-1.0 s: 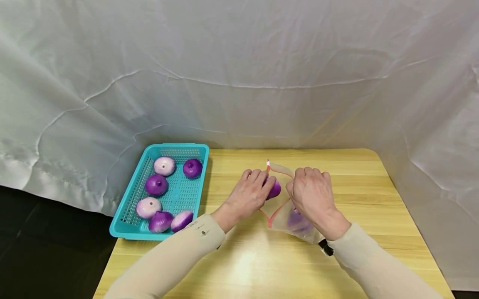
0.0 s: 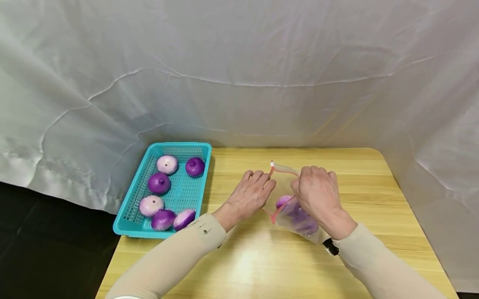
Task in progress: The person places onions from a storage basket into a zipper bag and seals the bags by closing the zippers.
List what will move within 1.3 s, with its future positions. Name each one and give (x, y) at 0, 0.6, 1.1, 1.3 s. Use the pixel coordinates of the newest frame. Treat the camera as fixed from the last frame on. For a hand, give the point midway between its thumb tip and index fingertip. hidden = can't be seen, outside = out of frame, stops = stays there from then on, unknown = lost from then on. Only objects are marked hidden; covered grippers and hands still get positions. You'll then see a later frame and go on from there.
left hand: (269, 186) (241, 184) (205, 185) (196, 186)

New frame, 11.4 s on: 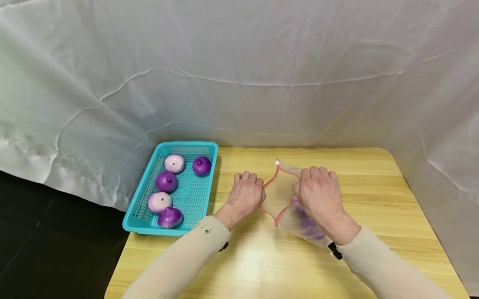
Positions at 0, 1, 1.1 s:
left hand: (260, 189) (227, 185) (220, 185)

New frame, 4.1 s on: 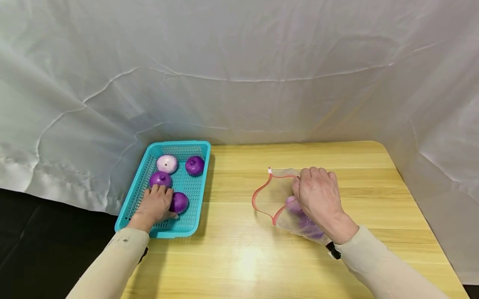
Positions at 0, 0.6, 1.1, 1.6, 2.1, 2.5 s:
purple onion: (178, 203) (180, 199) (173, 190) (163, 180) (168, 168) (175, 162)
left hand: (176, 204) (180, 199) (173, 191) (162, 180) (167, 171) (173, 165)

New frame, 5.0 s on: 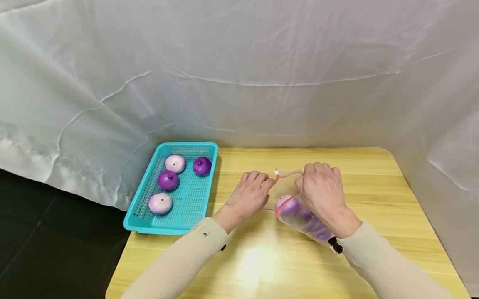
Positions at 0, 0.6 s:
left hand: (271, 188) (224, 176)

